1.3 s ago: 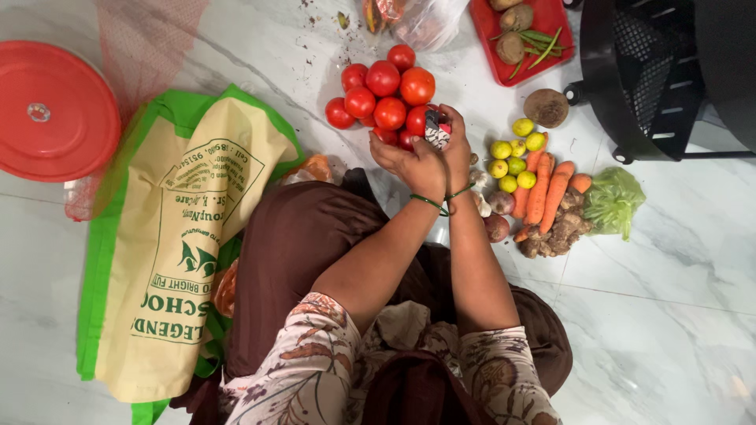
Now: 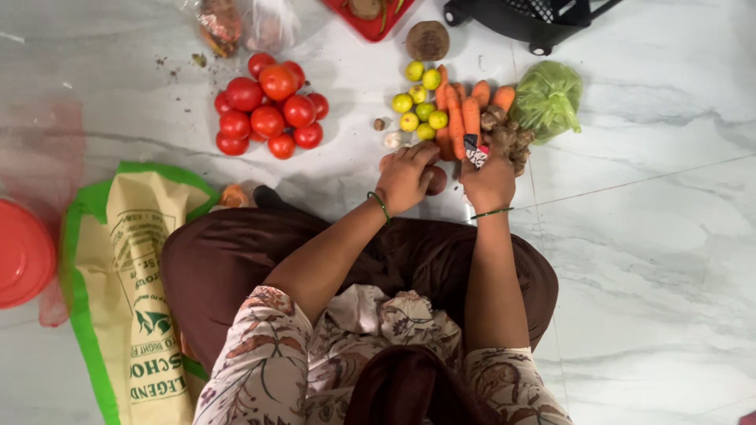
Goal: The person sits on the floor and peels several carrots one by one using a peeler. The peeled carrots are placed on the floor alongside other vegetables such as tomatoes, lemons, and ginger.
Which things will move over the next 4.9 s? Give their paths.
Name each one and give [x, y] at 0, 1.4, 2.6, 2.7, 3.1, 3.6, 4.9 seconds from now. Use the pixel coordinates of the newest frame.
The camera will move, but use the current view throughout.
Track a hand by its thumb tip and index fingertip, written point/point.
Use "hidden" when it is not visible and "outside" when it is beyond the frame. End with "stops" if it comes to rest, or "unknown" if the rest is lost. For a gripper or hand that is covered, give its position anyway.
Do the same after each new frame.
black and white patterned cloth: [475, 151] [432, 171] [449, 162] [468, 161] [445, 186] hidden [423, 178]
slender tapered carrot: [471, 122] [403, 162] [419, 164] [423, 169] hidden hidden [412, 135]
left hand: [428, 176]/[435, 149] [390, 156]/[406, 162] [410, 157]/[419, 176] [413, 159]/[424, 176] [429, 187]/[434, 187] [420, 174]/[426, 185] [413, 138]/[408, 117]
right hand: [464, 161]/[485, 137] [444, 162]/[444, 143] [469, 134]/[461, 121] [488, 140]/[466, 127] [439, 191]/[448, 165] [428, 156]/[424, 161] [431, 149]/[417, 142]

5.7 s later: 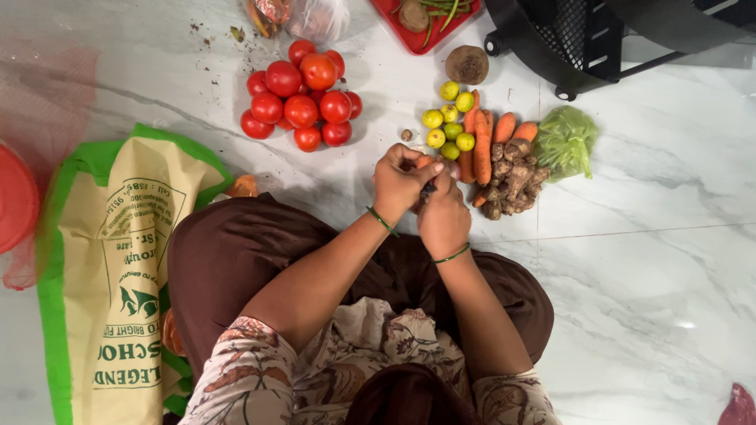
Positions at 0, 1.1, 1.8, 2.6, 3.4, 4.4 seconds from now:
black and white patterned cloth: [428, 189] [450, 200] [451, 195] [439, 174] [410, 203] [420, 191]
slender tapered carrot: [424, 165] [439, 182] [442, 193] [422, 184] [412, 163] [415, 180]
left hand: [437, 164]/[420, 161] [433, 164]/[438, 189] [438, 176]/[431, 191] [419, 152]/[433, 160] [397, 140]/[414, 141] [408, 150]/[424, 151]
right hand: [426, 198]/[442, 171] [465, 184]/[479, 154] [470, 171]/[462, 169] [436, 177]/[440, 163] [409, 213]/[406, 196] [419, 206]/[423, 186]

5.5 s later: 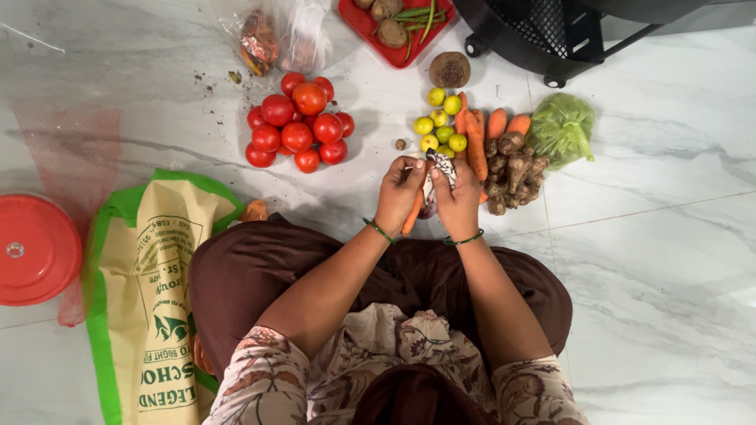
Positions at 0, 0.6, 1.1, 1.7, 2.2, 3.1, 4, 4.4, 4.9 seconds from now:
black and white patterned cloth: [438, 175] [430, 190] [421, 195] [441, 208] [460, 191] [456, 175] [464, 164] [454, 171] [462, 171]
slender tapered carrot: [415, 205] [400, 187] [413, 169] [427, 175] [441, 187] [454, 162] [450, 183] [447, 175] [460, 170]
left hand: [420, 163]/[423, 168] [385, 145]/[383, 141] [420, 165]/[415, 154] [418, 155]/[426, 145] [428, 175]/[426, 176] [435, 183]/[441, 183] [434, 179]/[445, 195] [430, 178]/[433, 190] [447, 185]/[438, 186]
right hand: [433, 170]/[440, 165] [447, 184]/[434, 186] [414, 197]/[434, 163] [430, 202]/[422, 185] [473, 159]/[464, 175] [441, 182]/[471, 155] [483, 158]/[454, 145] [447, 170]/[444, 159] [487, 161]/[460, 161]

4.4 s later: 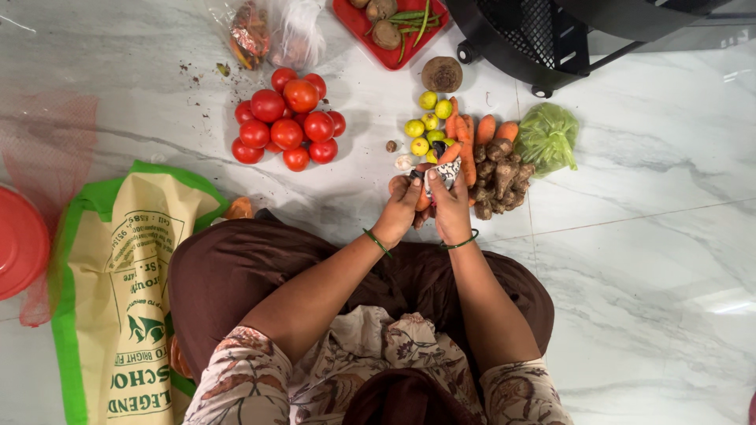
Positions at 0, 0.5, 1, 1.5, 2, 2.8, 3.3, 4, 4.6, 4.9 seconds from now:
black and white patterned cloth: [442, 174] [449, 174] [461, 177] [448, 179] [439, 197] [412, 189] [417, 199] [413, 195] [447, 172] [451, 171]
slender tapered carrot: [435, 177] [448, 173] [443, 189] [449, 166] [429, 188] [397, 165] [414, 171] [406, 165] [425, 189] [418, 185]
left hand: [418, 179]/[420, 192] [434, 187]/[425, 188] [425, 180]/[434, 204] [428, 180]/[411, 169] [426, 166]/[431, 174] [405, 151]/[392, 163] [405, 150]/[418, 152] [396, 149]/[412, 158] [432, 176]/[440, 174] [419, 168]/[425, 166]
right hand: [436, 172]/[433, 161] [474, 165]/[448, 164] [486, 165]/[452, 161] [441, 171]/[438, 165] [450, 170]/[422, 178] [401, 192]/[415, 172] [430, 192]/[410, 199] [430, 192]/[425, 164] [459, 162]/[463, 145] [479, 167]/[468, 143]

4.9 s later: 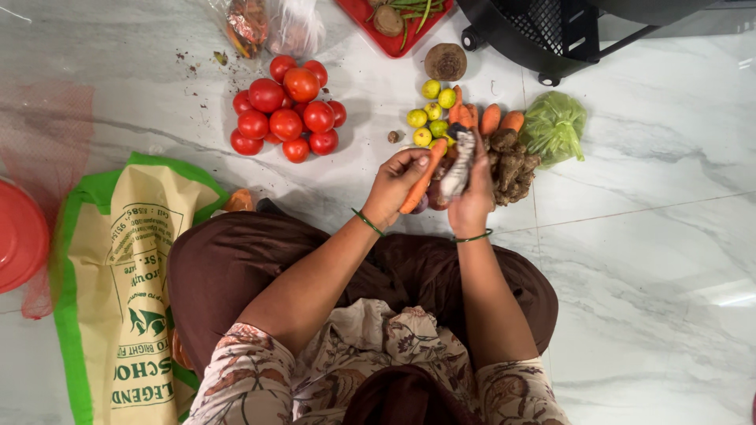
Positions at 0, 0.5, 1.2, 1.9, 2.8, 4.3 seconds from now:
black and white patterned cloth: [457, 163] [407, 187] [447, 163] [409, 176] [421, 195] [392, 121]
slender tapered carrot: [423, 177] [414, 154] [422, 184] [409, 151] [407, 158] [375, 98]
left hand: [424, 159]/[431, 157] [403, 147]/[416, 145] [430, 168]/[437, 164] [408, 150]/[408, 139] [401, 143]/[413, 133] [379, 127]/[378, 115]
right hand: [487, 159]/[476, 134] [400, 202]/[408, 170] [454, 159]/[454, 139] [403, 186]/[420, 151] [422, 173]/[408, 191] [383, 124]/[397, 120]

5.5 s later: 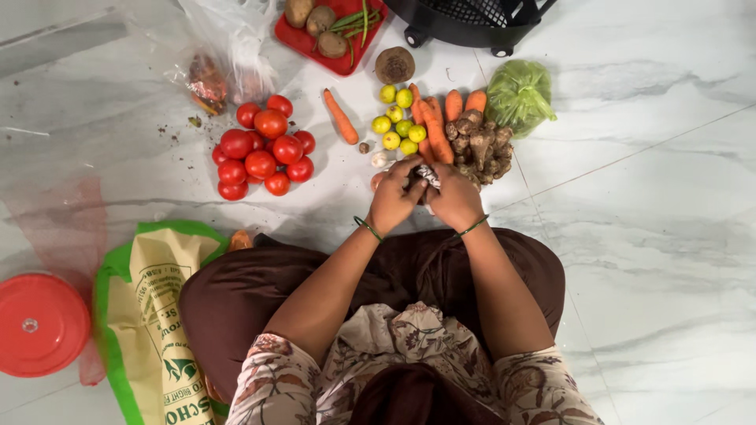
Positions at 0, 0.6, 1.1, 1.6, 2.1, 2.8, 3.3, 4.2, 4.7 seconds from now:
black and white patterned cloth: [428, 176] [455, 158] [465, 150] [424, 193] [388, 182] [438, 141] [425, 143] [372, 163] [414, 137]
long thick carrot: [436, 131] [436, 131] [443, 128] [387, 155] [396, 152] [407, 168] [404, 173] [391, 144] [401, 170]
left hand: [424, 182]/[420, 159] [443, 154]/[438, 146] [449, 155]/[448, 145] [397, 162]/[397, 152] [381, 173]/[388, 165] [393, 161]/[413, 174] [401, 166]/[404, 169] [363, 148]/[389, 157] [395, 161]/[409, 163]
right hand: [429, 184]/[432, 164] [452, 169]/[458, 150] [458, 149]/[464, 149] [421, 192]/[423, 173] [383, 190]/[387, 172] [453, 127]/[431, 125] [435, 126]/[424, 134] [377, 169]/[368, 145] [420, 134]/[414, 122]

